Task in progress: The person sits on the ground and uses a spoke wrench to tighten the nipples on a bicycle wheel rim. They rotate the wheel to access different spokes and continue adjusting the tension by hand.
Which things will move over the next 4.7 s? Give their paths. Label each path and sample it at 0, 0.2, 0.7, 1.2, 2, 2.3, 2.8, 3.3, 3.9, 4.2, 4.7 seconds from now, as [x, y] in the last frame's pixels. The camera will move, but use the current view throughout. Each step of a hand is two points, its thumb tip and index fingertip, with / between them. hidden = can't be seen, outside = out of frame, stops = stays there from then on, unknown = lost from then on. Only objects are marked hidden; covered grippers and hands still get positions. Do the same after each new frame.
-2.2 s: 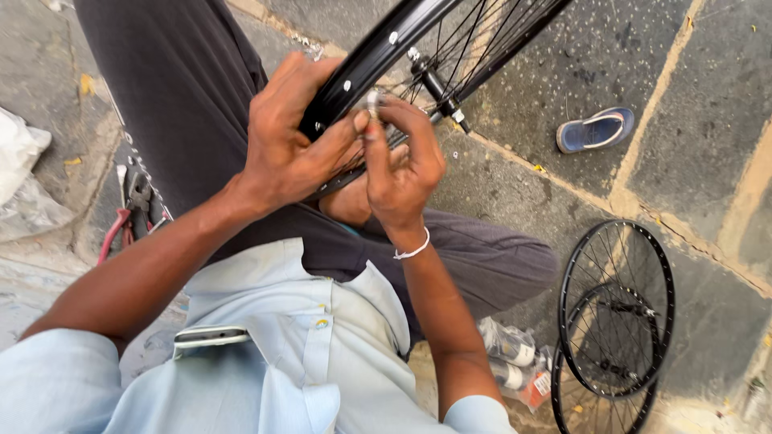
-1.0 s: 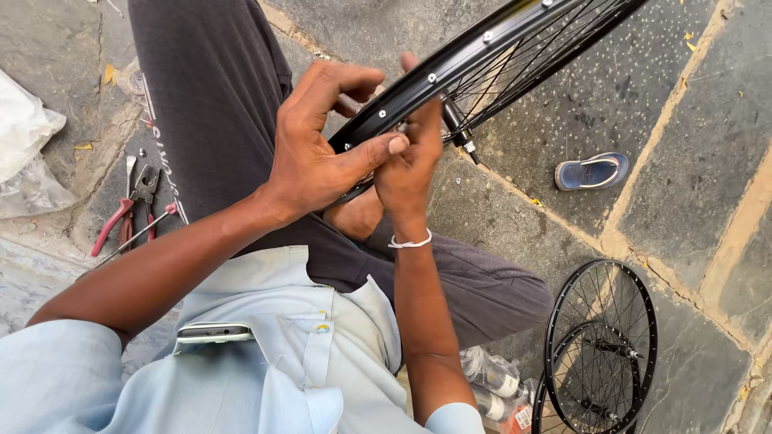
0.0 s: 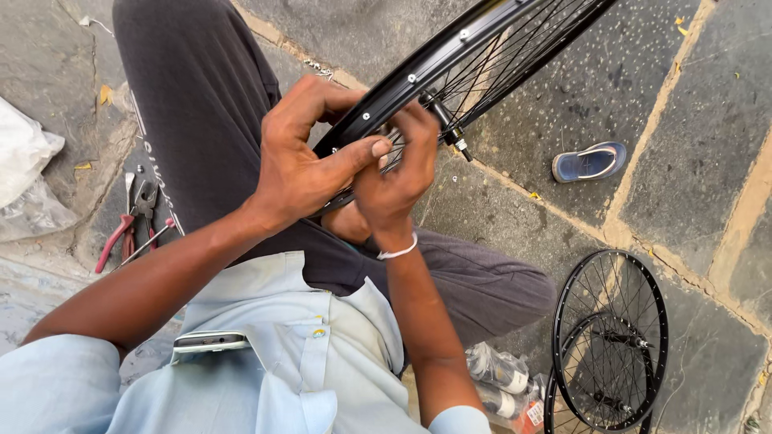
black spoked bicycle wheel: [439, 106] [433, 114] [449, 102] [433, 109] [429, 98] [424, 100] [423, 96] [430, 102] [425, 105] [430, 104] [451, 113]
round metal spoke wrench: [388, 127] [389, 109] [364, 124] [365, 134] [383, 139] [382, 142] [394, 131] [403, 150] [399, 141] [405, 134] hidden
left hand: [389, 142]/[372, 101] [378, 65]/[355, 83] [349, 100]/[317, 136] [355, 110]/[337, 115] [369, 154]/[356, 104] [369, 163]/[365, 104] [370, 79]/[393, 42] [362, 114]/[403, 71] [368, 100]/[393, 77] [372, 90]/[392, 77] [388, 146]/[360, 91]
right hand: [370, 128]/[393, 109] [386, 125]/[395, 111] [383, 144]/[381, 124] [353, 154]/[371, 94] [363, 146]/[390, 92] [362, 136]/[386, 91] [389, 133]/[399, 125] [402, 150]/[407, 139] [390, 148]/[402, 135] [400, 142]/[407, 132] [391, 128]/[392, 96]

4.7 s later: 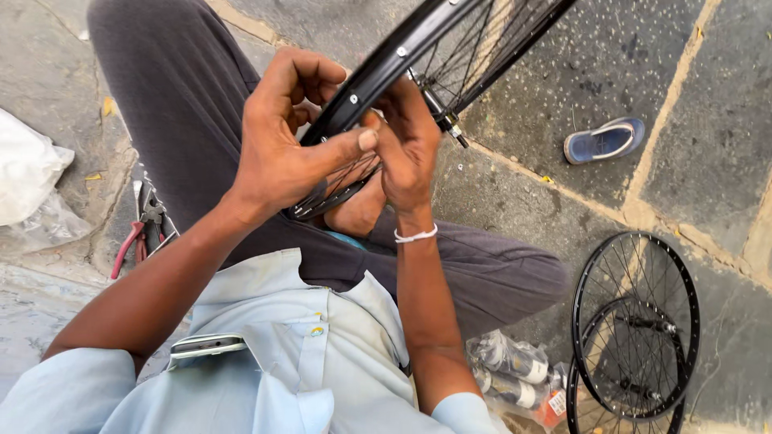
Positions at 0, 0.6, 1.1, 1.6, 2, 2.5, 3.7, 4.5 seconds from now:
black spoked bicycle wheel: [432, 99] [435, 99] [426, 95] [422, 99] [403, 94] [403, 89] [418, 99] [398, 91]
round metal spoke wrench: hidden hidden hidden hidden [383, 114] [350, 125] [363, 133] [361, 142]
left hand: [369, 138]/[337, 83] [371, 138]/[350, 89] [379, 133]/[350, 84] [384, 136]/[360, 74] [364, 138]/[343, 107] [339, 143]/[318, 111] [343, 148]/[312, 107] [353, 161]/[332, 126]
right hand: [375, 120]/[373, 86] [364, 113]/[387, 92] [361, 127]/[381, 79] [374, 129]/[389, 86] [377, 130]/[395, 105] [358, 142]/[357, 133] [333, 146]/[363, 102] [356, 154]/[370, 129]

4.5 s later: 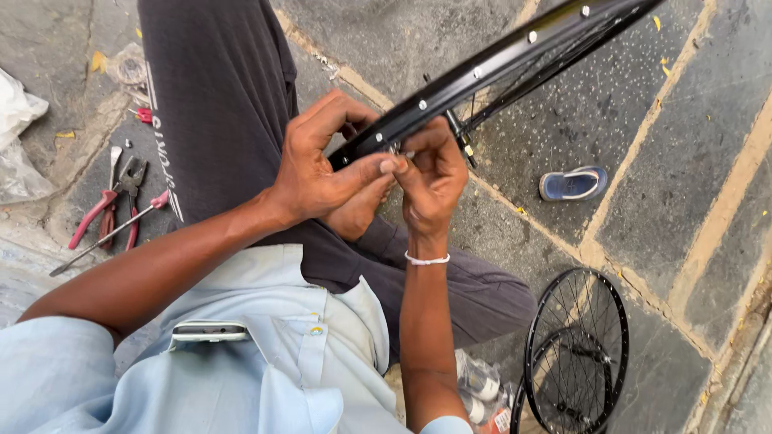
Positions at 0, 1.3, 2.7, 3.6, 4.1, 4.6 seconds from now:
black spoked bicycle wheel: [451, 108] [465, 111] [483, 113] [482, 119] [473, 120] [468, 124]
round metal spoke wrench: [396, 147] hidden [396, 107] [395, 120] [394, 128] [398, 119]
left hand: [395, 164]/[379, 128] [403, 155]/[396, 121] [418, 128]/[417, 93] [413, 152]/[393, 99] [407, 149]/[390, 90] [410, 159]/[410, 118]
right hand: [389, 158]/[405, 136] [395, 145]/[425, 127] [412, 121]/[431, 101] [388, 116]/[427, 96] [390, 126]/[432, 113] [384, 144]/[407, 132]

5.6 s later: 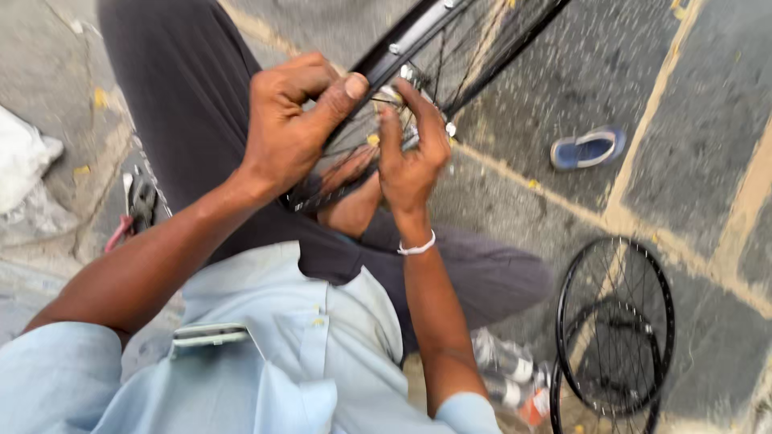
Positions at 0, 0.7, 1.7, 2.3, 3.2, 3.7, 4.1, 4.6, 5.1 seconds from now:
black spoked bicycle wheel: [425, 99] [429, 92] hidden [401, 35] [448, 99] [458, 114] [458, 112] [447, 105] [435, 103]
round metal spoke wrench: [388, 94] hidden [274, 23] [282, 54] [358, 148] [378, 112] [356, 111] stops
left hand: [354, 89]/[340, 111] [344, 92]/[348, 80] [262, 40]/[263, 16] [284, 58]/[278, 42] [285, 117]/[304, 116] [329, 96]/[338, 87] [328, 85]/[326, 85] [340, 90]/[335, 94] [346, 92]/[345, 96]
right hand: [388, 113]/[402, 91] [417, 123]/[427, 103] unknown

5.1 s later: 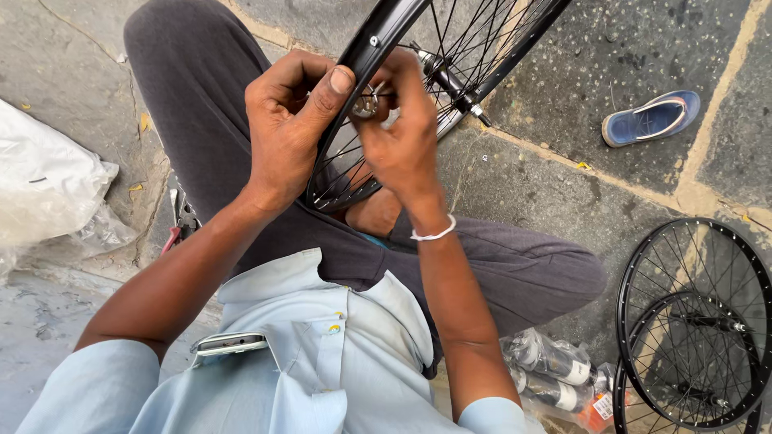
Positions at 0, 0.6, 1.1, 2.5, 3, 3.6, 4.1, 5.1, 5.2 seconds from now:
black spoked bicycle wheel: [446, 80] [449, 82] [444, 85] [429, 77] [410, 70] [412, 75] [412, 79] [427, 76] [424, 81]
round metal spoke wrench: [365, 102] [373, 93] hidden [351, 91] [365, 84] [342, 80] [323, 76] [370, 99] [377, 115]
left hand: [341, 81]/[348, 86] [346, 84]/[357, 82] [341, 73]/[348, 91] [325, 70]/[325, 70] [317, 83]/[320, 67] [317, 84]/[319, 67] [317, 73]/[325, 65] [342, 84]/[325, 120] [344, 93]/[335, 101]
right hand: [344, 114]/[360, 69] [367, 110]/[387, 88] [353, 119]/[374, 99] [354, 106]/[359, 83] [361, 92]/[368, 64] [355, 100]/[360, 43] [359, 96]/[363, 68] [385, 103]/[383, 90] [367, 118]/[386, 87]

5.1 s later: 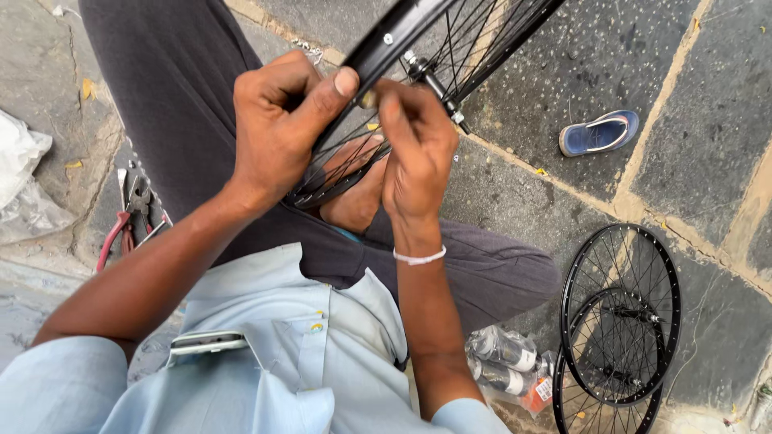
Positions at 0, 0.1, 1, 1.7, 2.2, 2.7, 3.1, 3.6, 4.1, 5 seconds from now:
black spoked bicycle wheel: [432, 84] [430, 91] [429, 94] [425, 97] [424, 101] [438, 99] [444, 104] [438, 98] [431, 108] [433, 93]
round metal spoke wrench: [368, 98] [374, 115] [392, 141] [387, 140] [405, 108] [376, 119] [378, 120] [383, 122] hidden hidden
left hand: [348, 81]/[320, 115] [353, 93]/[337, 97] [383, 155]/[370, 99] [377, 157]/[382, 106] [399, 109]/[378, 55] [363, 144]/[338, 97] [368, 151]/[355, 85] [372, 149]/[363, 85] [367, 152]/[360, 99] [377, 149]/[365, 94]
right hand: [385, 105]/[382, 90] [365, 118]/[386, 87] [372, 139]/[389, 95] [376, 135]/[398, 117] [391, 133]/[407, 110] [371, 129]/[374, 98] [344, 125]/[389, 92] [359, 121]/[400, 97] [352, 134]/[385, 113] [376, 121]/[397, 90]

